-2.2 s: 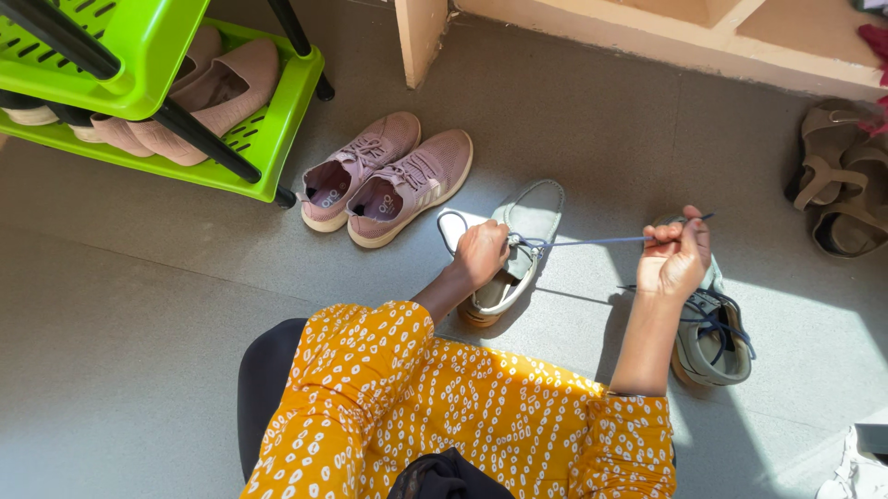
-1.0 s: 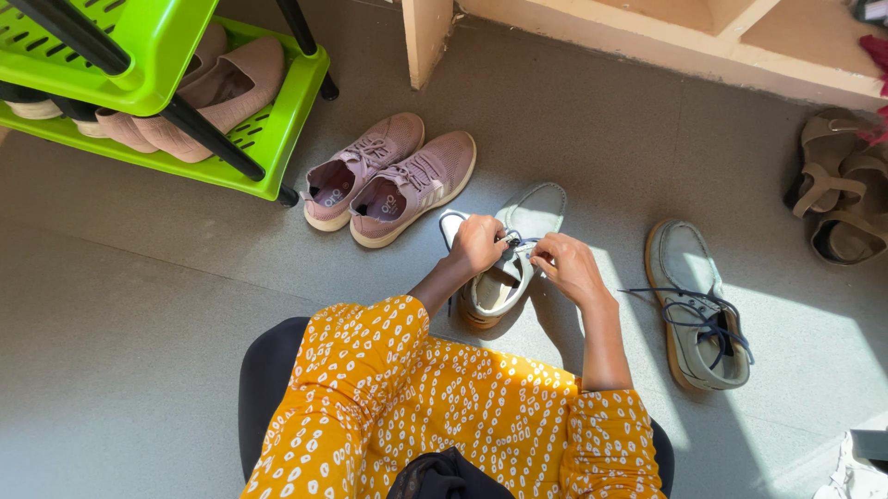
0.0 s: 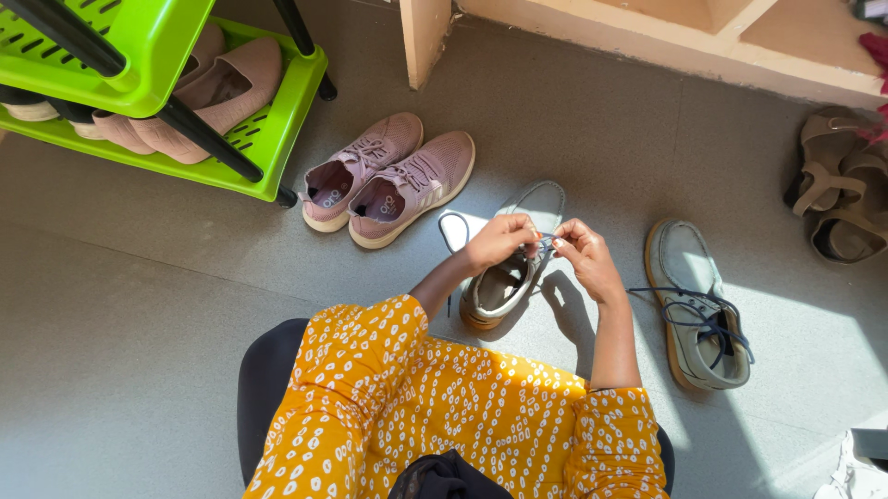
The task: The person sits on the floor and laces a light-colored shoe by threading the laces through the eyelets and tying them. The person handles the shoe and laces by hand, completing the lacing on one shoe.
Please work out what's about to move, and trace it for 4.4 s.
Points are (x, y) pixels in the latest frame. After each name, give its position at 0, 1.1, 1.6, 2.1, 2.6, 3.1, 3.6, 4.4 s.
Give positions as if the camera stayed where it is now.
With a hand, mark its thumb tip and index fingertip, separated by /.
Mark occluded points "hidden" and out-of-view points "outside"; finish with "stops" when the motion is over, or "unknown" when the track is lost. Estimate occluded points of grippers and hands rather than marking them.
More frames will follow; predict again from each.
dark blue shoelace: (542, 238) (536, 246) (519, 241) (520, 247) (524, 242) (542, 254) (546, 245) (492, 230)
left hand: (540, 235)/(538, 244) (512, 263)/(502, 235) (494, 239)/(495, 235) (499, 253)/(498, 245) (522, 242)/(520, 235) (517, 238)/(509, 233) (517, 247)/(518, 235) (449, 173)/(475, 192)
right hand: (554, 242)/(554, 239) (561, 225)/(563, 224) (539, 253)/(538, 251) (526, 247)/(528, 239) (532, 241)/(531, 242) (589, 247)/(589, 216) (590, 223)/(589, 222) (555, 258)/(558, 247)

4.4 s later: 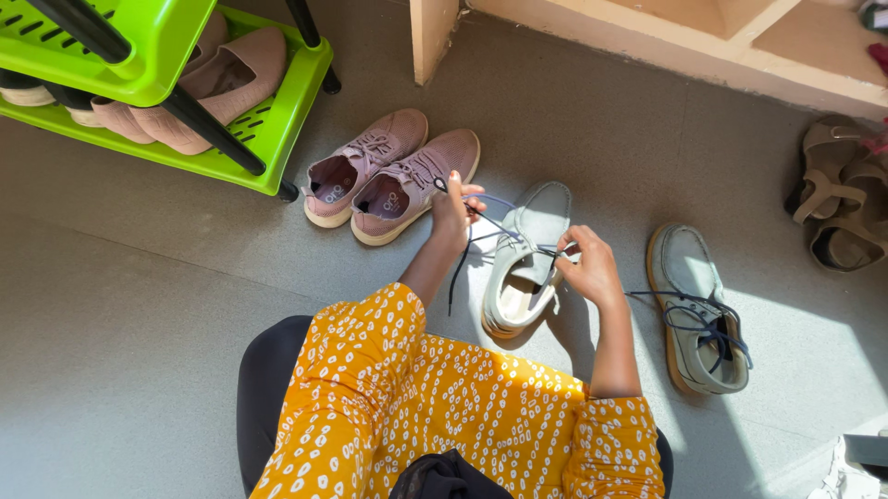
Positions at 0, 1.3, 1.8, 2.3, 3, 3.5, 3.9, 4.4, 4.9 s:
light gray boat shoe: (529, 259) (531, 266) (532, 264) (529, 265) (516, 260) (525, 259) (525, 262) (512, 272) (514, 303)
dark blue shoelace: (497, 230) (577, 251) (595, 247) (596, 250) (589, 257) (608, 260) (617, 249) (583, 278) (622, 324)
left hand: (455, 172)/(481, 191) (517, 250)/(516, 235) (519, 249)/(514, 234) (516, 249)/(509, 242) (508, 226)/(508, 224) (499, 218)/(497, 219) (514, 230)/(508, 224) (489, 328)/(481, 305) (375, 334)/(365, 318)
right hand: (561, 260)/(564, 249) (622, 236)/(637, 223) (543, 242)/(546, 242) (522, 260)/(529, 243) (515, 242)/(518, 242) (728, 259)/(725, 250) (563, 265)/(572, 258) (667, 297)/(665, 289) (726, 332)/(786, 274)

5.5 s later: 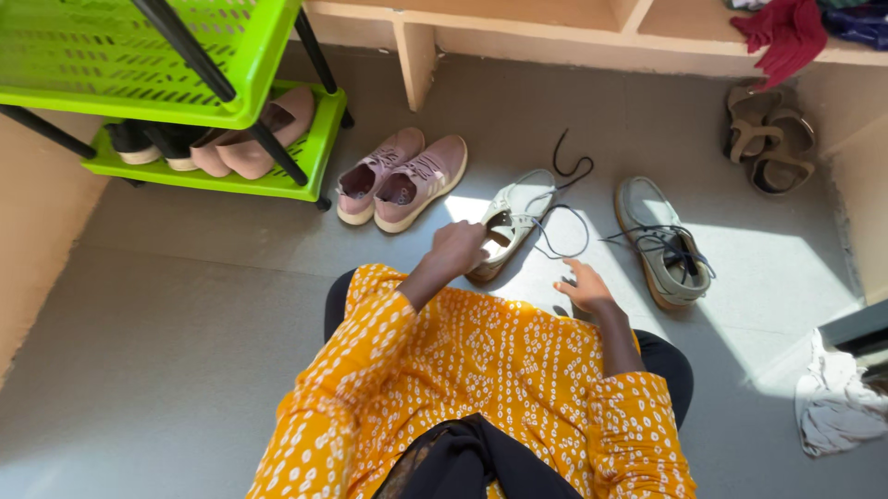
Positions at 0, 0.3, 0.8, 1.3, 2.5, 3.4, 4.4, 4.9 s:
dark blue shoelace: (562, 197) (562, 197) (642, 244) (611, 229) (629, 264) (613, 256) (616, 259) (616, 264)
left hand: (488, 255)/(483, 241) (530, 263)/(516, 243) (521, 241)/(512, 236) (521, 239)/(511, 236) (535, 263)/(533, 220) (533, 233)/(515, 209) (537, 229)/(533, 209) (526, 224)/(533, 209)
right hand: (556, 277)/(565, 250) (544, 251)/(556, 237) (812, 292)/(809, 294) (549, 239)/(551, 233) (557, 231)/(559, 232) (551, 222)/(548, 216) (547, 213)/(544, 208) (548, 215)/(550, 210)

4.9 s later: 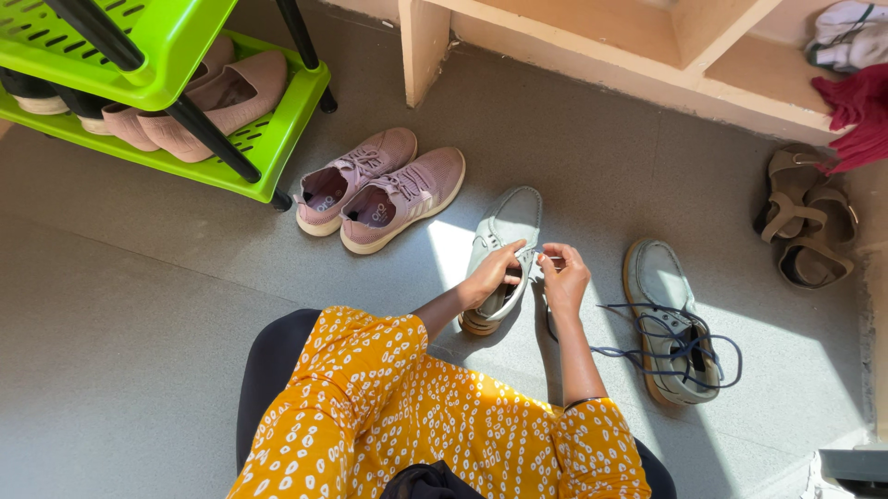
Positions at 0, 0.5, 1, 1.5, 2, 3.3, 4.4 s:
dark blue shoelace: (613, 351) (613, 349) (615, 350) (608, 328) (591, 322) (597, 312) (537, 275)
left hand: (514, 261)/(526, 241) (508, 273)/(531, 241) (519, 266)/(520, 230) (491, 225)/(496, 215) (491, 256)/(478, 227) (497, 249)/(493, 242) (429, 133)/(435, 131)
right hand: (543, 257)/(546, 251) (536, 258)/(535, 250) (532, 254)/(524, 255) (530, 252)/(530, 238) (533, 245)/(527, 241) (502, 246)/(503, 243) (527, 325)/(552, 291)

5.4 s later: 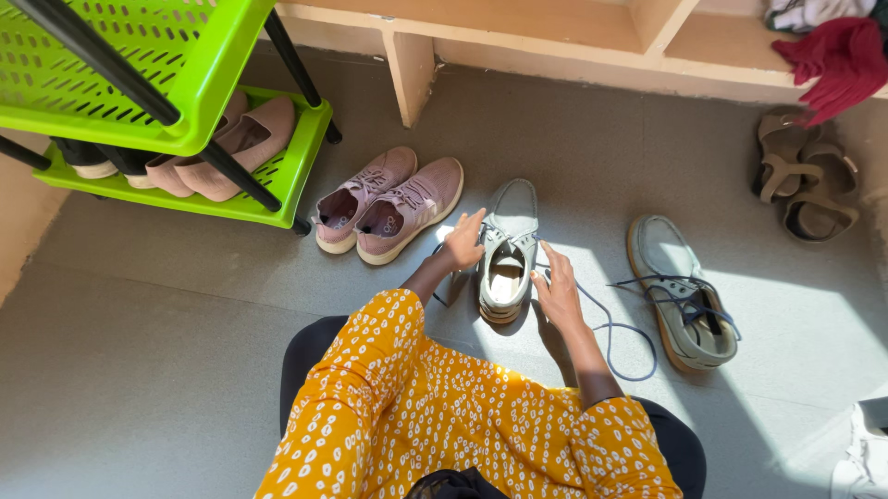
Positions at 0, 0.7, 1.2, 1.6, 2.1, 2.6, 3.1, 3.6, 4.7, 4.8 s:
light gray boat shoe: (509, 249) (504, 250) (491, 255) (495, 255) (520, 250) stops
dark blue shoelace: (590, 302) (521, 237) (498, 239) (480, 242) (460, 238) (474, 255) (474, 222) (443, 224) (446, 261) (465, 280)
left hand: (483, 247)/(481, 211) (447, 178)/(439, 195) (431, 216)/(417, 193) (466, 229)/(459, 227) (389, 213)/(391, 206) (488, 245)/(480, 240) (451, 215)/(439, 216) (382, 160)/(388, 160) (452, 185)/(456, 183) (479, 222)/(490, 214)
right hand: (533, 275)/(543, 243) (511, 280)/(522, 247) (518, 275)/(525, 263) (535, 272)/(537, 269) (556, 269)/(563, 263) (554, 268)/(559, 264) (556, 266)/(562, 263) (542, 260)/(557, 243) (472, 310)/(470, 290) (488, 286)/(491, 262)

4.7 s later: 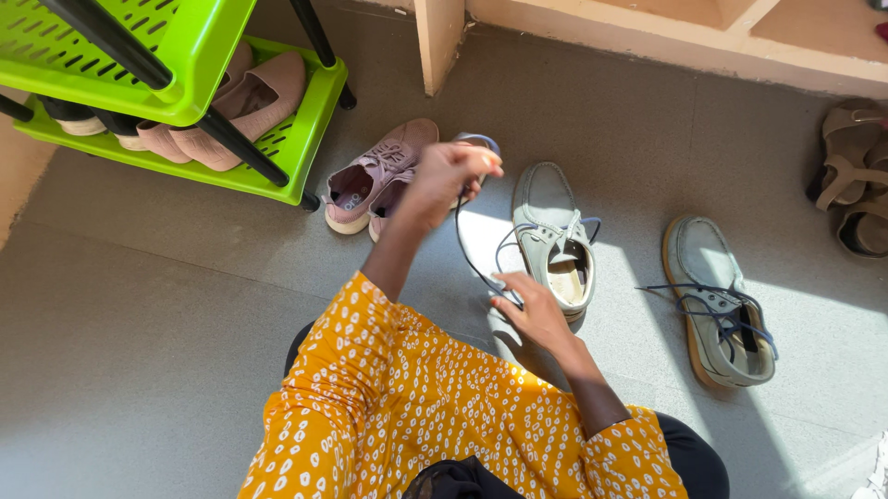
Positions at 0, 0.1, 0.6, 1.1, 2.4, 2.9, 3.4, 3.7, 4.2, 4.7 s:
dark blue shoelace: (475, 249) (493, 271) (489, 285) (500, 291) (498, 244) stops
left hand: (490, 165)/(494, 163) (515, 209)/(528, 200) (551, 274)/(548, 257) (552, 260)/(552, 254) (563, 226)/(562, 225) (556, 224)/(563, 221) (560, 227)/(564, 209) (566, 225)/(566, 211) (572, 226)/(565, 219) (568, 222)/(561, 217)
right hand: (495, 301)/(494, 279) (516, 278)/(522, 252) (557, 265)/(560, 251) (564, 255)/(560, 254) (595, 234)/(589, 226) (579, 236)/(586, 221) (583, 231)/(582, 222) (587, 233)/(589, 223) stops

